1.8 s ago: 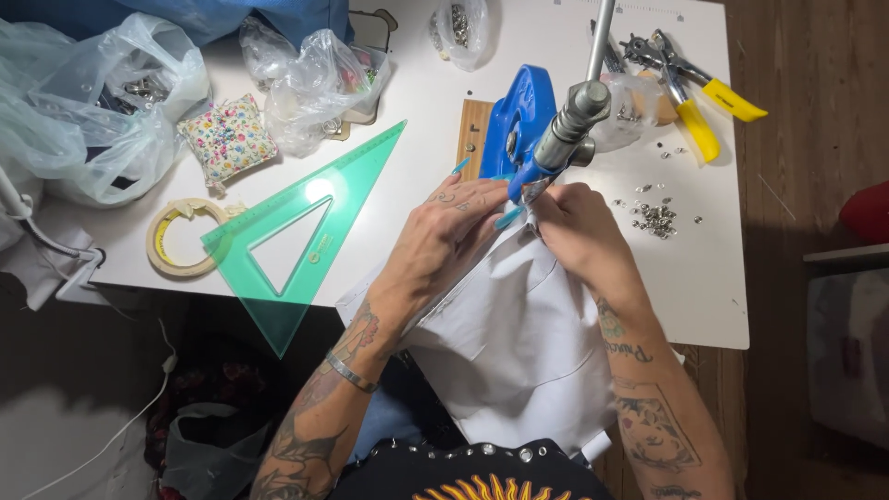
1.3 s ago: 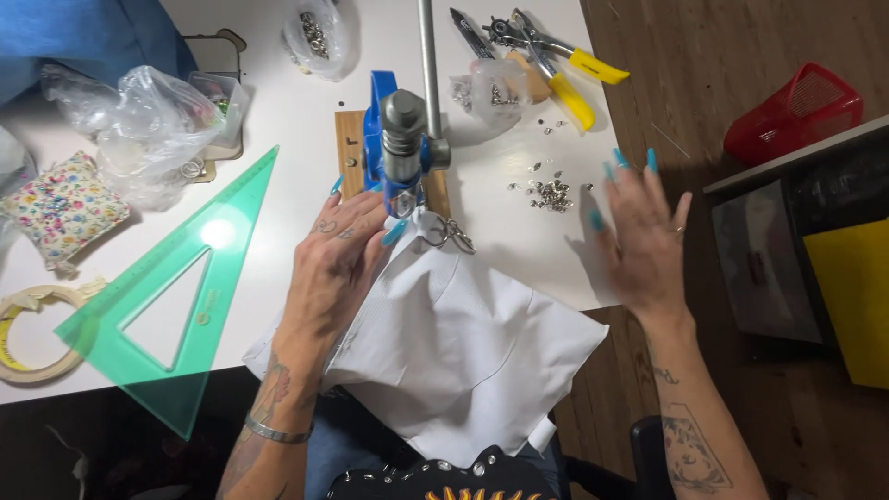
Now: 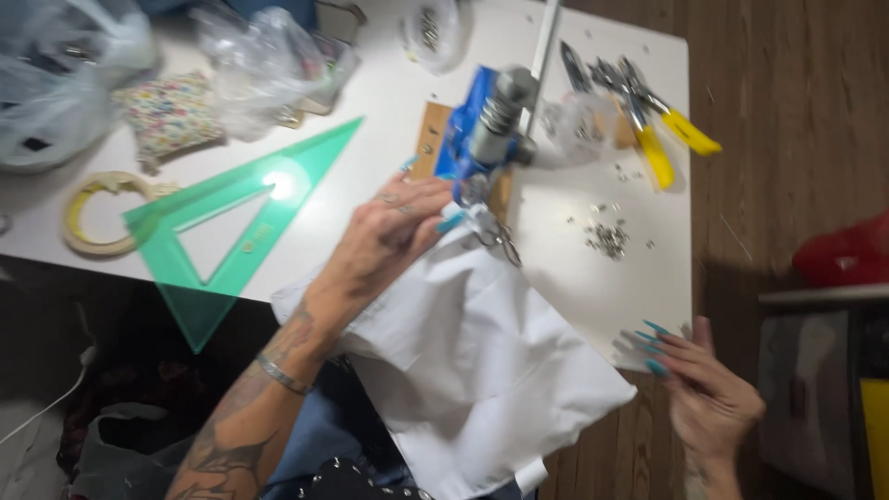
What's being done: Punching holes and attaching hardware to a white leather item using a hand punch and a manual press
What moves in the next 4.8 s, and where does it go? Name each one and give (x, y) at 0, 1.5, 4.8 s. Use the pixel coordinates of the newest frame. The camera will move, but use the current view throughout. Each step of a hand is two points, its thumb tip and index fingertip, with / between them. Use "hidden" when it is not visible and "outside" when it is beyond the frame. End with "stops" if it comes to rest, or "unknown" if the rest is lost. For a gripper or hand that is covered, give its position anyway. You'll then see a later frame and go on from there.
white leather item with metal rings: (465, 354) (439, 347) (469, 349)
metal press lever with blue grip: (547, 42) (547, 42) outside
left hand: (441, 218)/(460, 200) (437, 243)/(448, 206) outside
right hand: (654, 361)/(663, 358) (453, 214)/(444, 205) (465, 196)/(466, 178)

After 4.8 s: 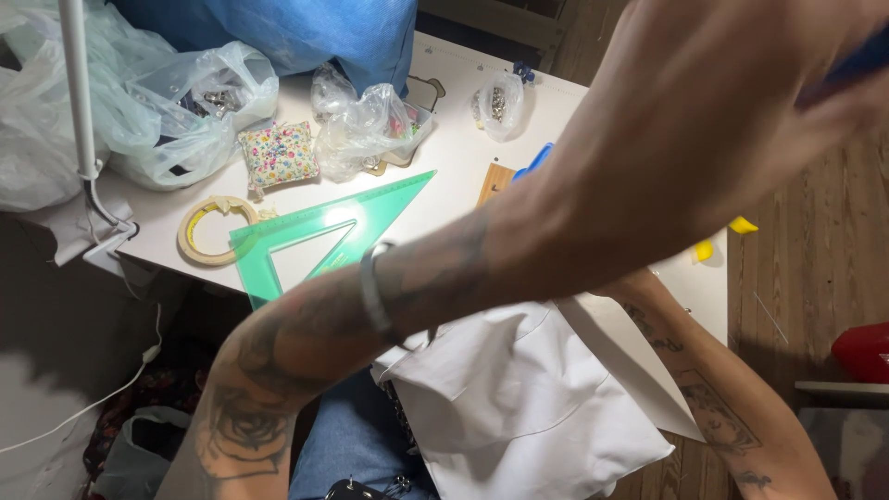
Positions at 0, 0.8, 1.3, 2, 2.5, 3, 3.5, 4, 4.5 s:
white leather item with metal rings: (521, 396) (463, 336) (521, 385) (522, 380) (512, 383) (513, 383) (477, 494) outside outside
metal press lever with blue grip: (845, 76) (630, 302) (618, 113) (633, 117) stops
left hand: (857, 62)/(817, 64) (578, 282)/(586, 318) (667, 12)/(665, 28) (476, 242)/(462, 224) (477, 235)/(466, 238) (472, 239)/(462, 237) outside/(438, 495) outside outside
right hand: (528, 256)/(530, 240) (548, 242)/(558, 234) (537, 265)/(537, 249) (557, 297)/(563, 287) (558, 286)/(570, 278) (557, 304)/(569, 289) outside outside outside

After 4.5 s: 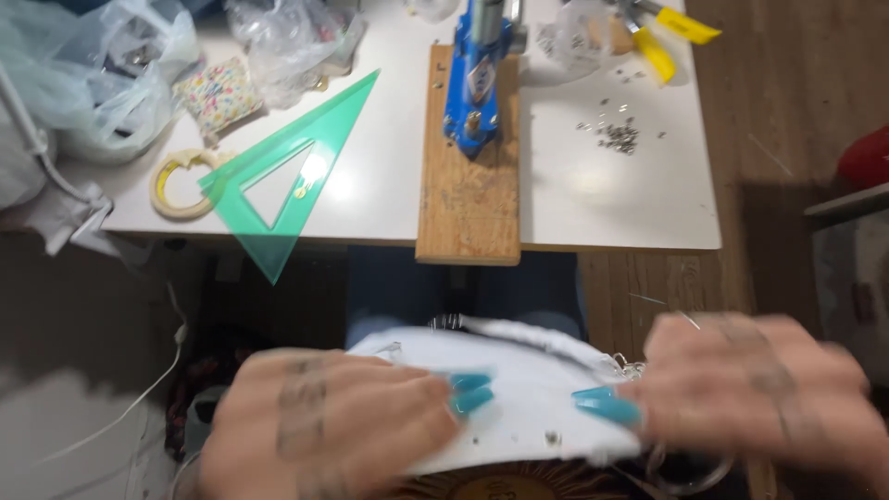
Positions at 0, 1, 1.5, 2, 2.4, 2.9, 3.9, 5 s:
white leather item with metal rings: (517, 389) (509, 241) (489, 233) (493, 236) (500, 243) (516, 271) (507, 236) (495, 228)
left hand: (436, 478)/(469, 418) (398, 240)/(404, 238) (386, 240)/(388, 241) (386, 244)/(389, 243) (393, 246)/(396, 246) (430, 212)/(433, 215) (431, 111)/(440, 133) (444, 115)/(450, 140)
right hand: (622, 392)/(585, 384) (647, 123)/(658, 116) (484, 118)/(482, 106) (479, 111)/(476, 100) (487, 119)/(487, 115) (501, 189)/(487, 215) (489, 107)/(498, 122) (489, 111)/(494, 119)

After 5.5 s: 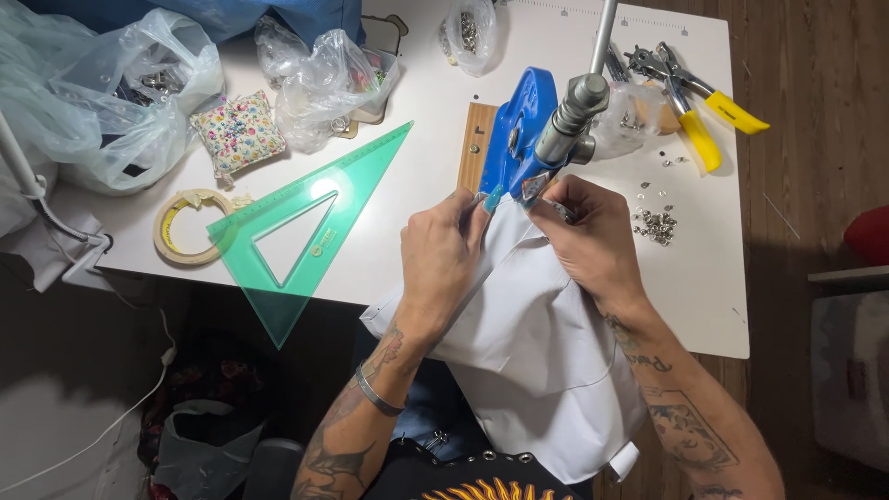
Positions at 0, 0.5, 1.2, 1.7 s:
white leather item with metal rings: (521, 336) (519, 339) (545, 326) (550, 332)
left hand: (479, 200)/(480, 218) (481, 200)/(476, 224) (488, 200)/(461, 234) (490, 196)/(456, 232)
right hand: (524, 206)/(531, 216) (534, 204)/(553, 188) (709, 237)/(709, 207) (744, 231)/(693, 207)

